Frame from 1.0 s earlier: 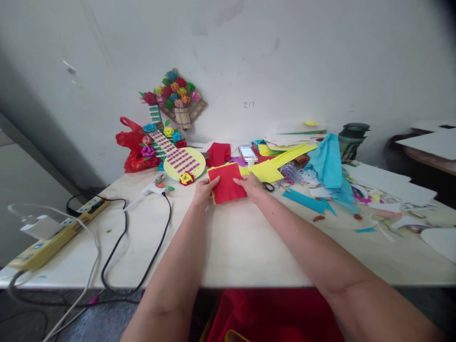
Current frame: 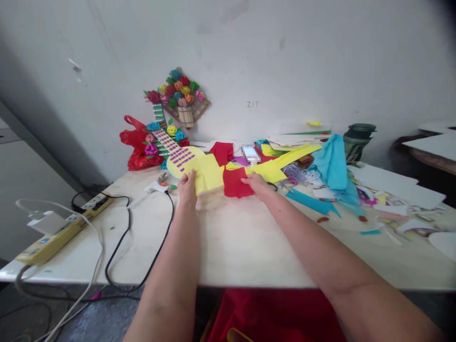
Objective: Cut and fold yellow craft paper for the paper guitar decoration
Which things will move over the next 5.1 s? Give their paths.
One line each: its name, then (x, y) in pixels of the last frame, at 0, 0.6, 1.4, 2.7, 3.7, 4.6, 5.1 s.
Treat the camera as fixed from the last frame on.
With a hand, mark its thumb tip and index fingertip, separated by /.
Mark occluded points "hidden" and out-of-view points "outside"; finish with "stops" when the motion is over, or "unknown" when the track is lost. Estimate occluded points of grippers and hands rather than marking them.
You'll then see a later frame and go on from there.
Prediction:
red paper square: (237, 182) (283, 164) (305, 168) stops
folded yellow paper piece: (207, 173) (228, 180) (232, 182) (235, 200) (235, 200) (235, 202) (233, 189)
left hand: (195, 171)/(196, 171) (220, 175)/(221, 175) (230, 182)/(227, 176) (227, 192)/(229, 192) (226, 190)/(230, 186) (231, 195)/(228, 196) (227, 183)/(222, 187)
right hand: (241, 179)/(242, 179) (294, 167)/(289, 160) (238, 178)/(241, 180) (236, 191)/(236, 189) (237, 185)/(236, 183) (235, 188)/(236, 190) (238, 181)/(238, 179)

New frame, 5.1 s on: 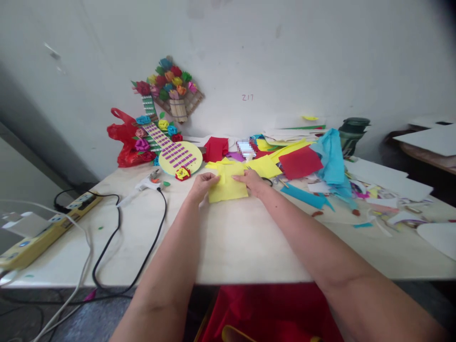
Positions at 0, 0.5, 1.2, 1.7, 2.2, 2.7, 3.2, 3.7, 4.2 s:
folded yellow paper piece: (227, 185) (225, 190) (224, 193) (224, 192) (223, 193) (222, 195) (225, 193) stops
right hand: (232, 176)/(232, 175) (229, 180)/(229, 180) (228, 179)/(225, 179) (229, 177)/(224, 171) (232, 184)/(219, 181) (232, 184)/(220, 182) (226, 181)/(238, 185) stops

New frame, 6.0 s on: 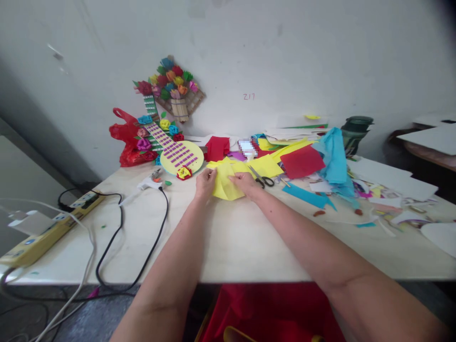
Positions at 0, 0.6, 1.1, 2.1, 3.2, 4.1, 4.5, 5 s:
folded yellow paper piece: (227, 183) (227, 185) (226, 186) (226, 185) (230, 179) (231, 178) (232, 175) (238, 171)
left hand: (216, 170)/(215, 177) (216, 172)/(216, 177) (215, 169)/(216, 179) (216, 170)/(214, 180) (225, 183)/(222, 180) (220, 176)/(217, 183) (219, 174)/(218, 180) (225, 177)/(219, 180)

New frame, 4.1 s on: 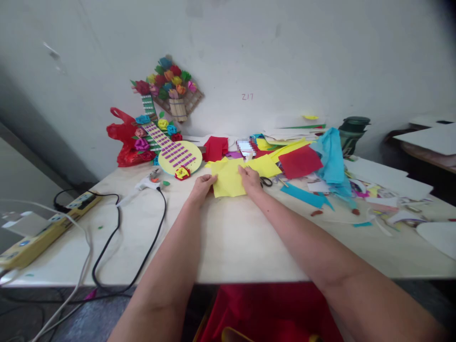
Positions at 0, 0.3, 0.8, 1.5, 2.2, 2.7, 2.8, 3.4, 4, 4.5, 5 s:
folded yellow paper piece: (229, 179) (231, 175) (237, 171) (238, 181) (236, 181) (227, 195) stops
black-handled scissors: (264, 181) (264, 181) (264, 181) (264, 181) (264, 181) (264, 181) (264, 181) (264, 181) (264, 181) (249, 195) (254, 200)
long yellow paper sheet: (269, 163) (269, 163) (269, 163) (269, 163) (269, 163) (260, 169) (260, 169) (259, 166) (258, 169) (264, 168) (264, 168)
left hand: (218, 176)/(215, 183) (217, 175)/(216, 180) (223, 177)/(217, 180) (222, 177)/(217, 178) (217, 178)/(213, 168) unknown
right hand: (239, 166)/(244, 177) (244, 163)/(248, 174) (252, 162)/(252, 170) (245, 170)/(248, 178) (247, 174)/(247, 178) (229, 181)/(232, 188) (232, 175)/(233, 184) (258, 178)/(257, 176) (268, 170)/(268, 169) (240, 181)/(243, 178) (243, 186)/(242, 178)

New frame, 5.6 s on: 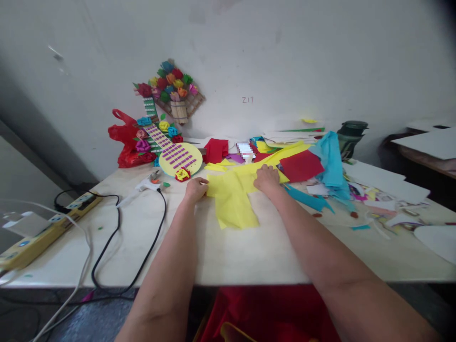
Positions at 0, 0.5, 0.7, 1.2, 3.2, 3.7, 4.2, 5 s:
folded yellow paper piece: (232, 201) (230, 204) (229, 204) (229, 203) (224, 183) (223, 183) (221, 181) (220, 179)
black-handled scissors: (259, 197) (266, 191) (270, 187) stops
right hand: (257, 179)/(258, 176) (242, 195)/(245, 194) (240, 190)/(244, 190) (241, 201)/(246, 197) unknown

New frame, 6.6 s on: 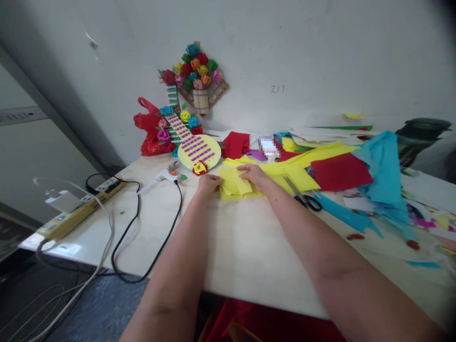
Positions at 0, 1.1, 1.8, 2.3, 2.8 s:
left hand: (225, 181)/(222, 180) (224, 182)/(218, 172) stops
right hand: (240, 177)/(236, 169) (239, 177)/(236, 170) (220, 193)/(222, 177) stops

